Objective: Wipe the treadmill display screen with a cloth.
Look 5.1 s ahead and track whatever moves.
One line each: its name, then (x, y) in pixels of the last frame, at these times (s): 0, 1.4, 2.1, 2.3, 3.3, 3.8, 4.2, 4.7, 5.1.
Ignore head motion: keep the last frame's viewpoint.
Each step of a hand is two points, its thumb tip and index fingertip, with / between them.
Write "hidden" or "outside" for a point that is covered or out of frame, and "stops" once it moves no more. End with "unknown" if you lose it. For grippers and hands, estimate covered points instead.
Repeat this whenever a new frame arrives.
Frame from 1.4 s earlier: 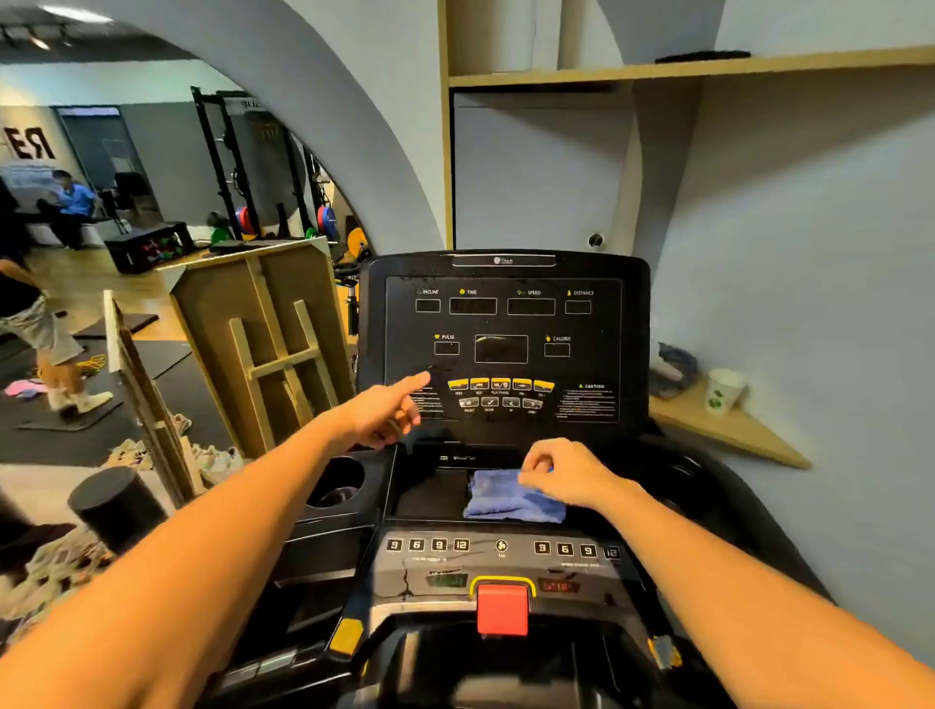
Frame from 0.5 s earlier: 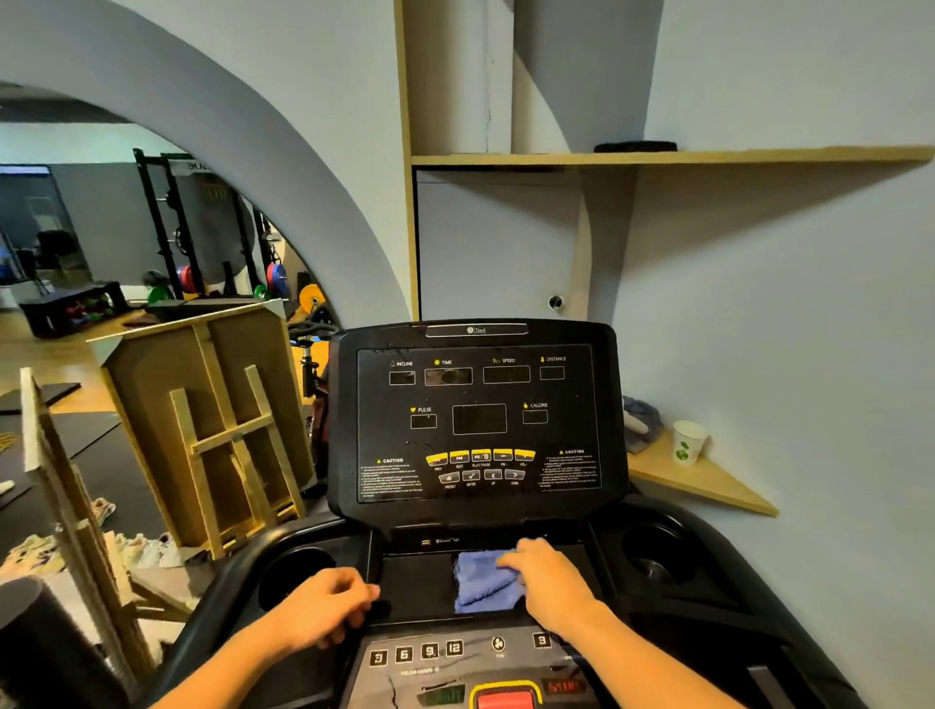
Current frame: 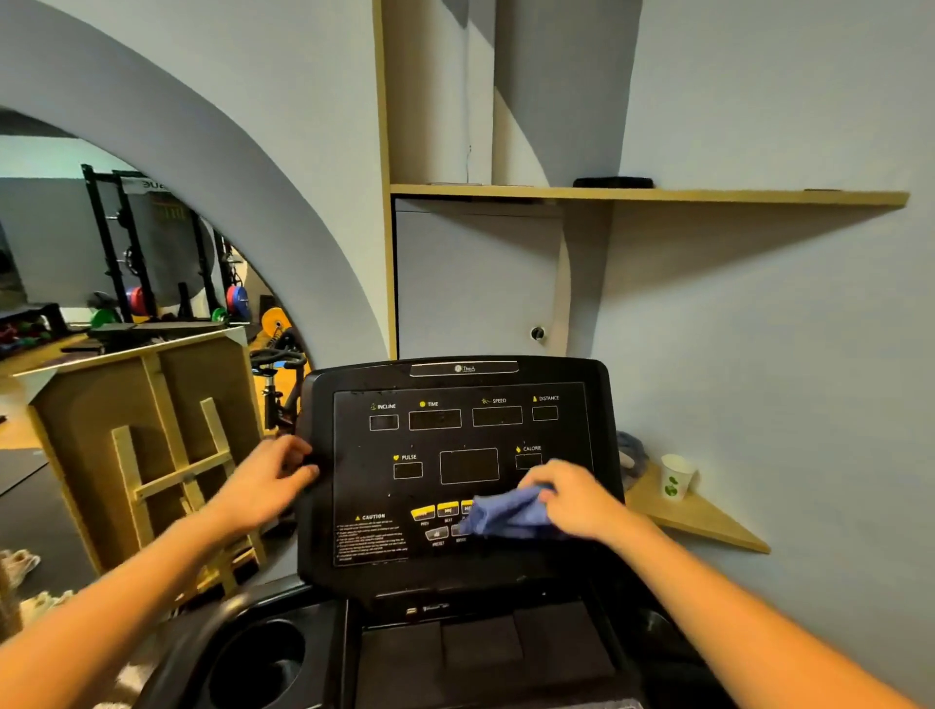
blue cleaning cloth: (511, 515) (567, 463) (572, 532) (572, 532) (560, 384) (536, 379) (482, 380) (412, 386) (375, 391)
left hand: (314, 471)/(313, 454) (324, 401)/(313, 369) (323, 402)/(305, 366) (324, 403)/(307, 366) (322, 406)/(310, 366) (321, 403)/(307, 366) (320, 405)/(307, 369) (319, 405)/(308, 368) (311, 406)/(305, 369)
right hand: (546, 497)/(522, 504) (565, 498)/(560, 467) (574, 569)/(564, 533) (576, 571)/(563, 522) (558, 397)/(561, 367) (522, 391)/(548, 364) (462, 392)/(492, 364) (384, 402)/(414, 366) (343, 416)/(367, 374)

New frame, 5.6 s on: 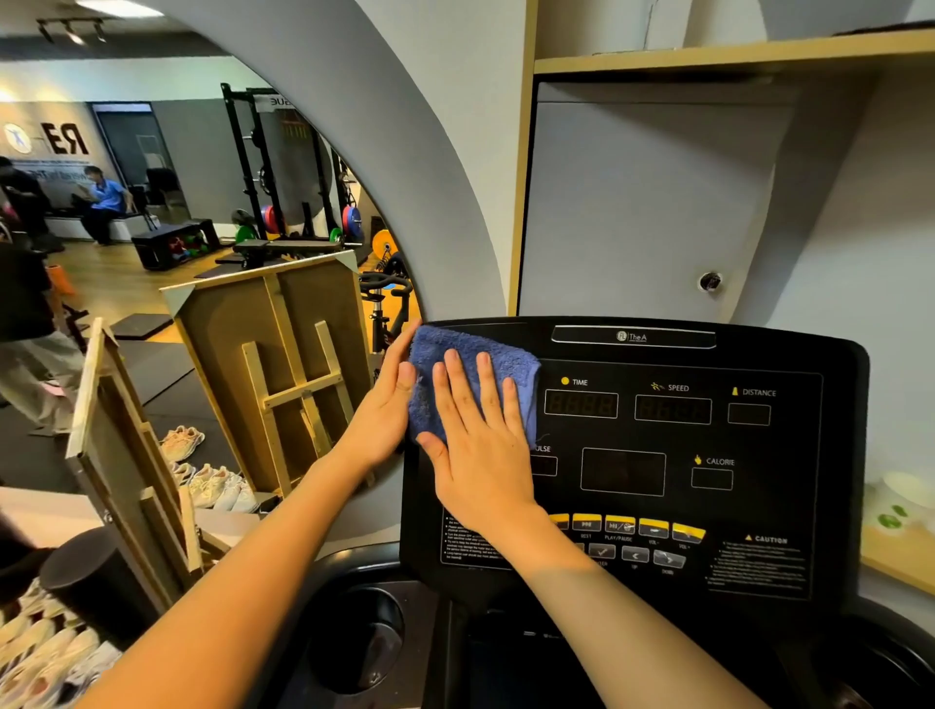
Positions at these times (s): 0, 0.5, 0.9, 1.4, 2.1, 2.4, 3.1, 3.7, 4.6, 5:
blue cleaning cloth: (472, 386) (460, 455) (452, 518) (464, 566) (527, 571) (613, 579) (745, 588) (789, 459) (703, 375) (590, 377)
left hand: (410, 364)/(418, 325) (427, 370)/(419, 325) (434, 373)/(418, 324) (438, 372)/(421, 323) stops
right hand: (424, 428)/(447, 364) (417, 503)/(429, 437) (416, 569)/(427, 499) (442, 612)/(445, 548) (533, 612)/(525, 562) (620, 625)/(611, 570) (751, 628)/(741, 571) (778, 490)/(793, 440) (677, 398)/(704, 357) (564, 404)/(585, 357)

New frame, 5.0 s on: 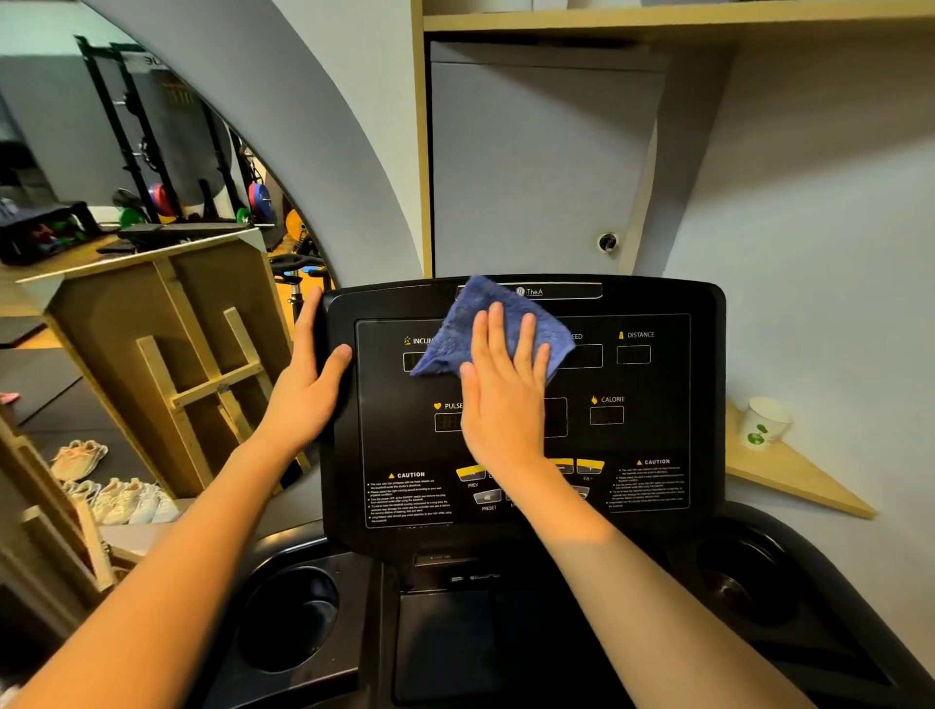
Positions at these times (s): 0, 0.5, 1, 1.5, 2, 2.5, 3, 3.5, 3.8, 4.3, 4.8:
blue cleaning cloth: (494, 333) (411, 402) (458, 460) (513, 474) (550, 459) (530, 343) (505, 291) (575, 296) (693, 303) (673, 303) (486, 301)
left hand: (348, 345)/(318, 284) (346, 346)/(320, 286) (349, 346)/(321, 287) (348, 344)/(315, 285) (346, 344)/(316, 286) (350, 346)/(321, 287) (348, 344)/(318, 285) (349, 344)/(318, 284) (348, 345)/(317, 286) (345, 345)/(316, 285) (325, 323)/(318, 284)
right hand: (471, 362)/(489, 315) (397, 443)/(394, 387) (464, 500)/(447, 443) (519, 508)/(504, 457) (542, 495)/(540, 436) (517, 376)/(519, 322) (488, 316)/(496, 262) (576, 325)/(579, 270) (689, 330)/(698, 279) (645, 323)/(668, 277) (464, 321)/(487, 273)

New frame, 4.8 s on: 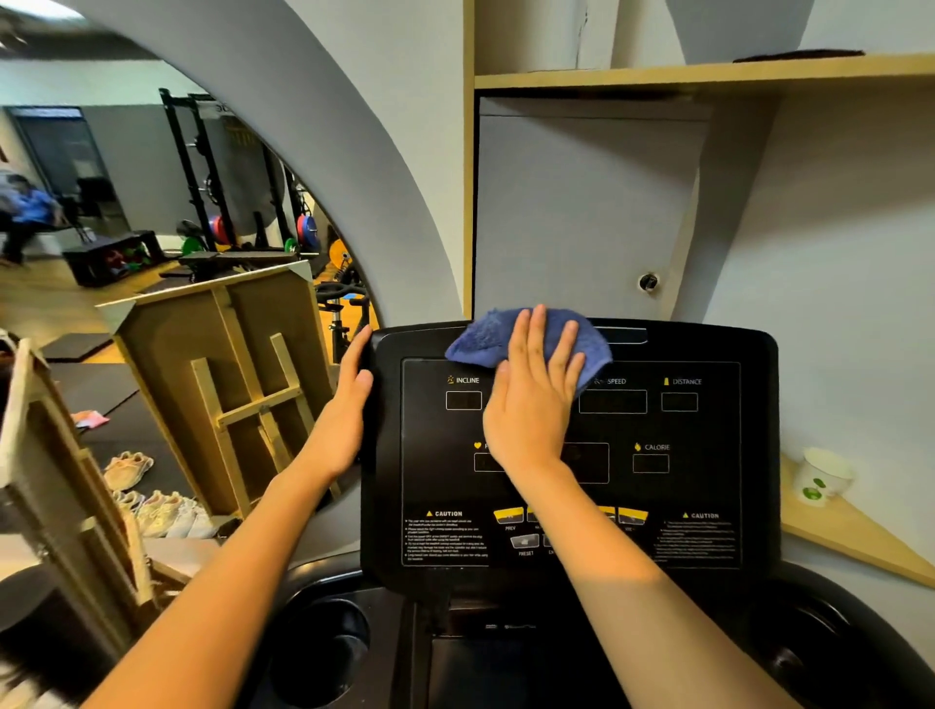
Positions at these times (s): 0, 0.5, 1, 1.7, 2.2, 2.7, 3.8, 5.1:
blue cleaning cloth: (529, 344) (423, 362) (400, 450) (436, 558) (510, 570) (611, 575) (707, 542) (565, 358)
left hand: (376, 363)/(370, 324) (329, 358)/(363, 330) (373, 365)/(373, 330) (402, 426)/(372, 370) stops
right hand: (507, 362)/(531, 316) (403, 406)/(403, 345) (384, 499)/(370, 440) (445, 602)/(416, 550) (516, 624)/(496, 565) (628, 624)/(603, 567) (712, 565)/(698, 520) (537, 388)/(555, 342)

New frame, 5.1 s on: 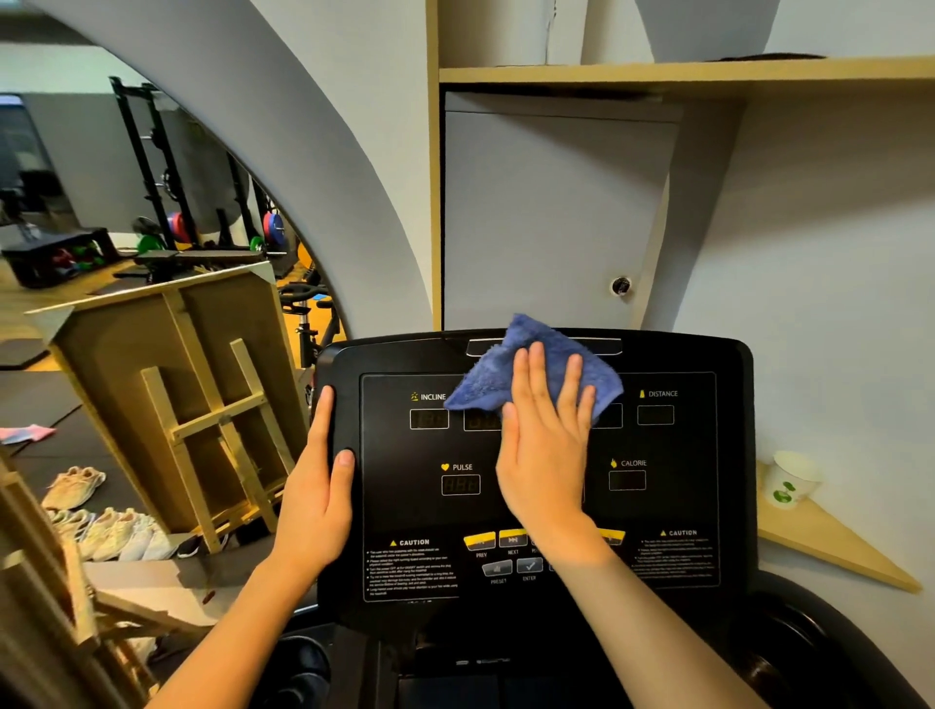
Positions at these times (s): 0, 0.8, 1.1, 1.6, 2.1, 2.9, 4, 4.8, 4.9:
blue cleaning cloth: (536, 371) (421, 409) (413, 453) (419, 512) (452, 548) (527, 563) (603, 496) (547, 399) (516, 400)
right hand: (508, 404)/(526, 354) (403, 455)/(403, 396) (396, 500)/(391, 440) (411, 555)/(399, 502) (462, 590)/(436, 532) (534, 604)/(512, 545) (603, 526)/(587, 471) (521, 433)/(538, 378) (497, 435)/(511, 378)

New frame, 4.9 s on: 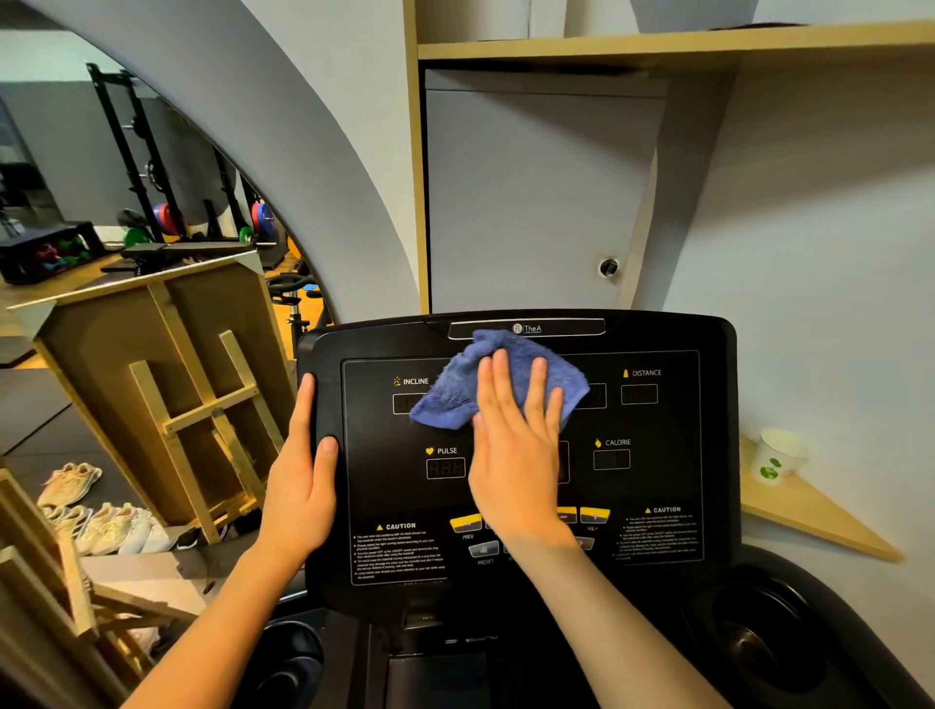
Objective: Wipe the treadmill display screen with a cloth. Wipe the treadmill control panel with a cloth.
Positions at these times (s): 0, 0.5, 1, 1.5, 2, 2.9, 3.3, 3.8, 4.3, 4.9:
blue cleaning cloth: (500, 383) (443, 435) (471, 484) (533, 494) (627, 480) (707, 515) (808, 645) outside outside outside
left hand: (337, 437)/(308, 380) (334, 437)/(308, 380) (335, 438)/(308, 380) (337, 436)/(307, 378) (340, 438)/(311, 380) (311, 514)/(286, 449) (255, 678)/(243, 575) outside outside outside
right hand: (481, 418)/(494, 361) (436, 482)/(428, 423) (483, 518)/(454, 468) (546, 525)/(518, 475) (634, 504)/(610, 463) (768, 558)/(726, 491) outside/(844, 615) outside outside outside

